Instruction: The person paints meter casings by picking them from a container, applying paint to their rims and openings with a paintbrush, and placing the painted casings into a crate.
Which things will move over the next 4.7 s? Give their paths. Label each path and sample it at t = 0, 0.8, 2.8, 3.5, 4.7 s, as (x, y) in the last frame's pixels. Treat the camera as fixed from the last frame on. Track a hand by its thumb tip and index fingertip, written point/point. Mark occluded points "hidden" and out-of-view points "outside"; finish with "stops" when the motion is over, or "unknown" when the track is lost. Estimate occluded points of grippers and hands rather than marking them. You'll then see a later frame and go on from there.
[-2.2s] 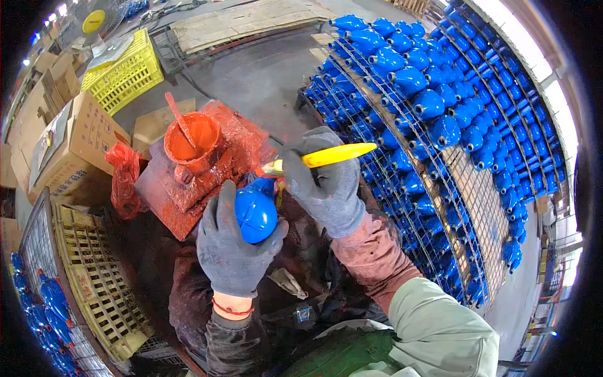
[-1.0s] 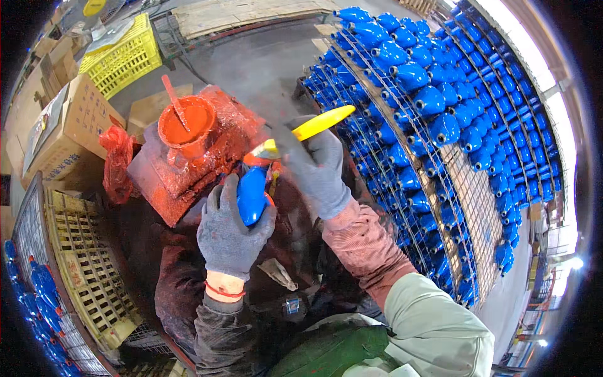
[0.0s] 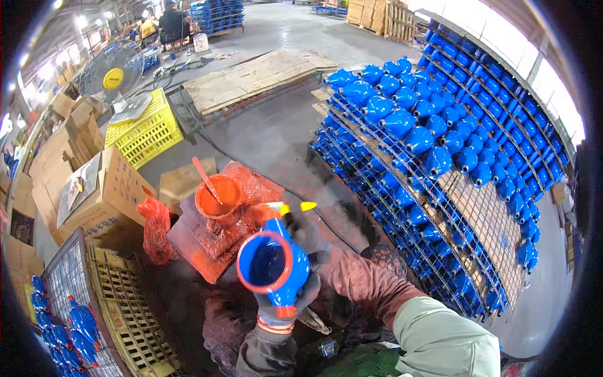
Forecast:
yellow-handled paintbrush: (290, 207) (386, 304) (370, 307) (530, 257) (468, 294)
blue meter casing: (276, 266) (296, 341) hidden hidden outside
blue meter casing: (526, 254) (526, 254) (526, 254) (523, 249) (397, 336)
left hand: (252, 271)/(289, 250) (301, 347)/(265, 337) (201, 369)/(178, 372) (389, 319)/(398, 302) (399, 344)/(389, 293)
right hand: (293, 203)/(277, 222) (394, 302)/(385, 290) (359, 314)/(355, 299) (518, 260)/(527, 253) (472, 311)/(456, 295)

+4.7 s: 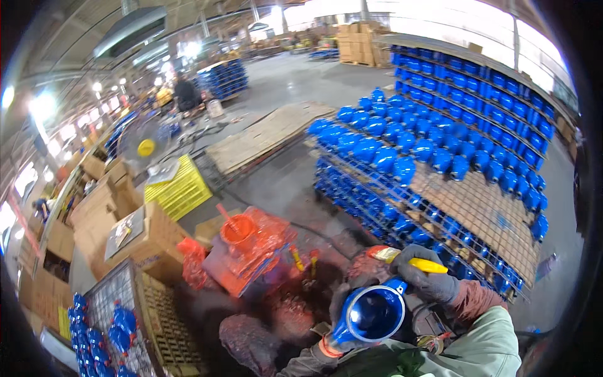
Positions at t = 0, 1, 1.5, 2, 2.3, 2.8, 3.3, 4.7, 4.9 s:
yellow-handled paintbrush: (407, 260) (260, 219) (276, 217) (283, 228) (293, 229) (286, 229) (283, 226) (289, 213) (286, 219)
blue meter casing: (371, 314) (176, 272) (197, 264) (249, 256) (252, 253) (252, 251) (253, 255) (261, 251) (264, 252)
left hand: (367, 317)/(363, 280) (166, 288)/(170, 268) (185, 284)/(191, 261) (277, 278)/(232, 256) (278, 275)/(236, 253) (270, 268)/(232, 254) (223, 266)/(254, 251) (272, 259)/(249, 249) (283, 265)/(251, 246)
right hand: (411, 273)/(401, 264) (256, 220)/(259, 217) (278, 212)/(275, 213) (291, 228)/(286, 221) (286, 235)/(282, 228) (281, 229)/(283, 228) (282, 226)/(282, 225) (287, 209)/(283, 207) (274, 224)/(274, 221)

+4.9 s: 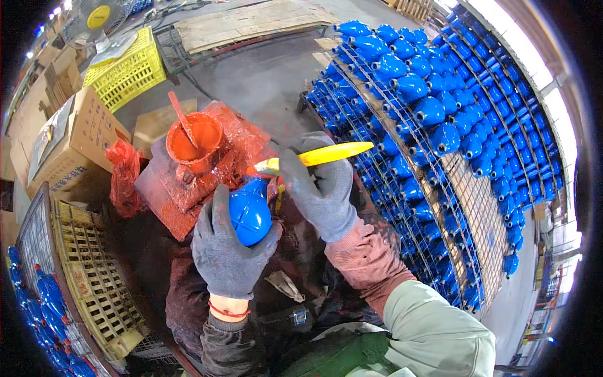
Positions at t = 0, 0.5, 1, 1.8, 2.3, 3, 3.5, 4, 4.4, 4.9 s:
yellow-handled paintbrush: (313, 157) (306, 147) (303, 132) (325, 148) (243, 174) (363, 238) (330, 248) (366, 257) (424, 255) (451, 260)
blue meter casing: (250, 211) (250, 222) (231, 217) (261, 225) (261, 238) (233, 233) (263, 247) (253, 261) (90, 340) hidden
left hand: (272, 229)/(220, 188) (213, 225)/(236, 195) (191, 214)/(250, 194) (250, 225)/(242, 193) (253, 243)/(284, 209) (264, 248)/(208, 213) (278, 262)/(255, 233) (267, 271)/(227, 246) (112, 348)/(71, 336) (93, 272)/(71, 253)
right hand: (284, 160)/(284, 151) (312, 138)/(298, 138) (330, 128)/(302, 123) (313, 141)/(310, 141) (280, 162)/(259, 176) (365, 237)/(357, 229) (320, 244)/(326, 234) (352, 257)/(360, 247) (428, 250)/(423, 242) (442, 255)/(454, 245)

